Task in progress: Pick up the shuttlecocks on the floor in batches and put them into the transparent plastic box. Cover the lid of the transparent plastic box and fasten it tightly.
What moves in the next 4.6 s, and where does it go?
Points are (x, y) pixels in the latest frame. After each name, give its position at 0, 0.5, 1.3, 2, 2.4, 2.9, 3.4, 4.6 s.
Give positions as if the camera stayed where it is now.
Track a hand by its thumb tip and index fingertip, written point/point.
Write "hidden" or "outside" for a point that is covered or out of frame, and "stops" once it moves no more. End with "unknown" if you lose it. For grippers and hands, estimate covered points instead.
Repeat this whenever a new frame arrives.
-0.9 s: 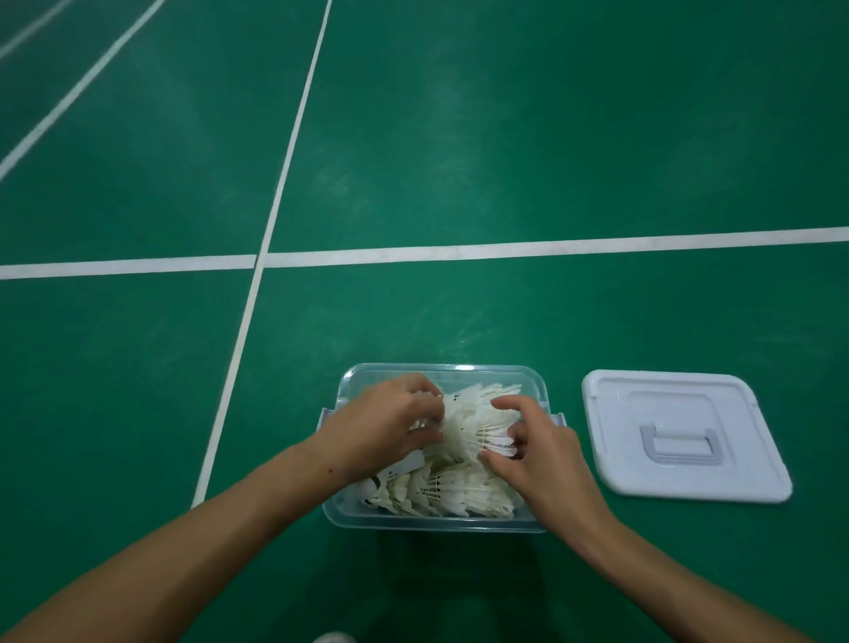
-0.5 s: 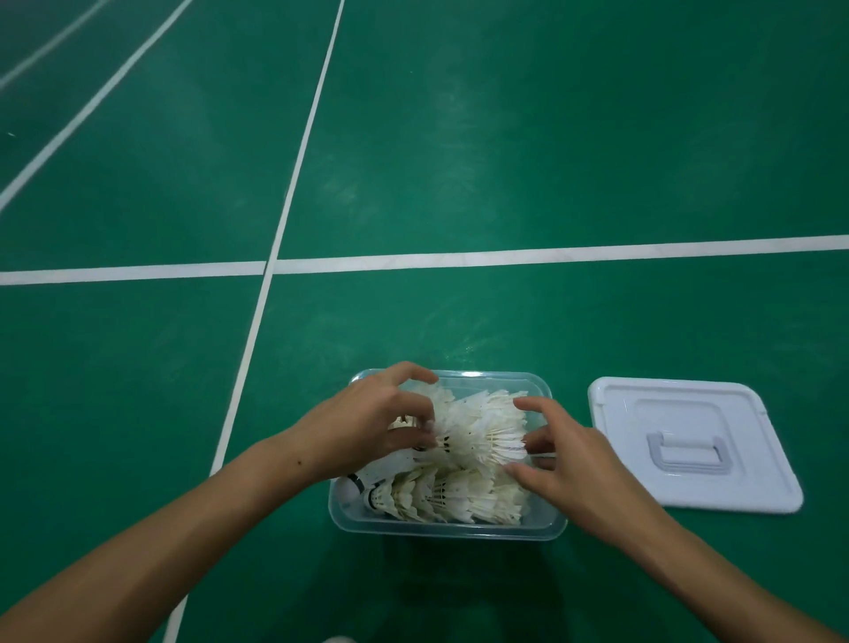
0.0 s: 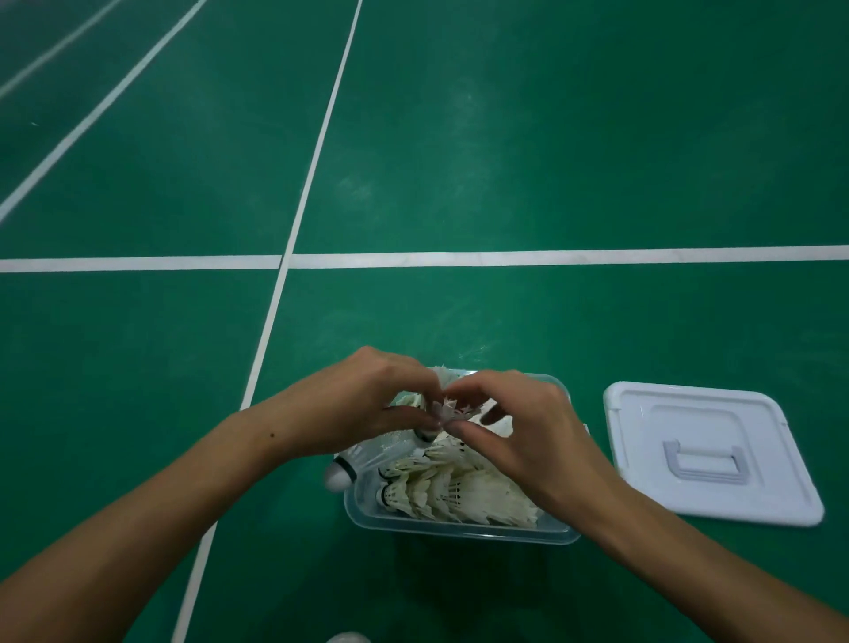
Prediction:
white plastic lid with handle: (711, 452) (711, 452) (711, 452) (711, 452) (711, 452) (711, 452) (711, 452) (760, 447)
white shuttlecock with black band: (363, 460) (318, 473) (389, 468) (411, 479) (398, 477) hidden hidden (400, 482)
left hand: (434, 425)/(439, 413) (374, 424)/(387, 381) (438, 406)/(448, 357) (401, 480)/(398, 431) (413, 506)/(410, 467) (421, 491)/(415, 485) (509, 495)/(495, 433) (725, 446)/(669, 382)
right hand: (448, 426)/(444, 394) (404, 513)/(409, 501) (430, 473)/(434, 425) (427, 503)/(426, 497) (418, 489)/(405, 498) (425, 493)/(408, 491) (531, 457)/(529, 434) (846, 483)/outside

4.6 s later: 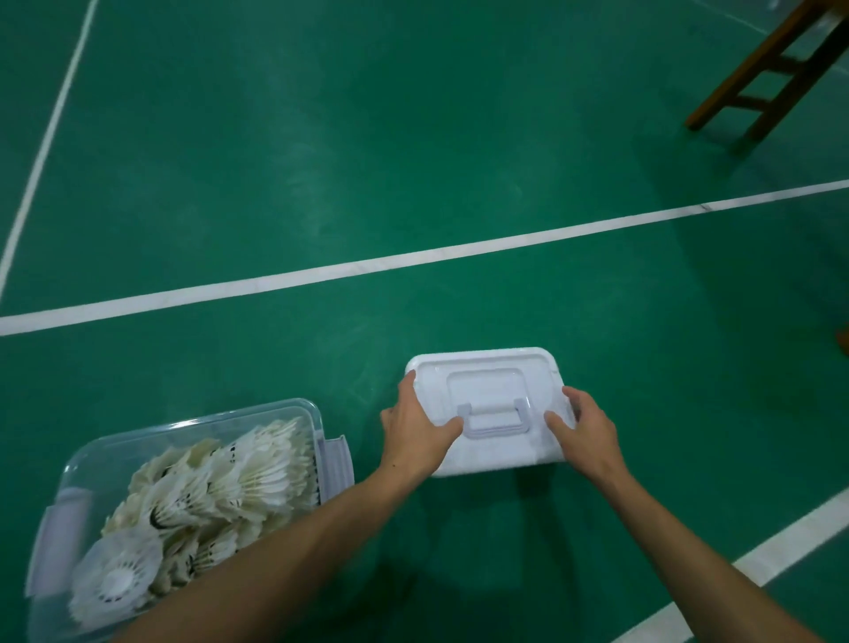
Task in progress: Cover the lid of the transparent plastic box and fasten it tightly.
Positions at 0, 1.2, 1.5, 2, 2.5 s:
white plastic lid with handle: (488, 410) (167, 520) (188, 515) (202, 510) (200, 509)
left hand: (457, 419)/(416, 373) (38, 559)/(17, 513) (68, 546)/(44, 505) (76, 544)/(73, 541) (72, 536)/(62, 518)
right hand: (549, 419)/(563, 394) (303, 492)/(308, 436) (310, 487)/(319, 446) (311, 478)/(326, 472) (313, 475)/(336, 450)

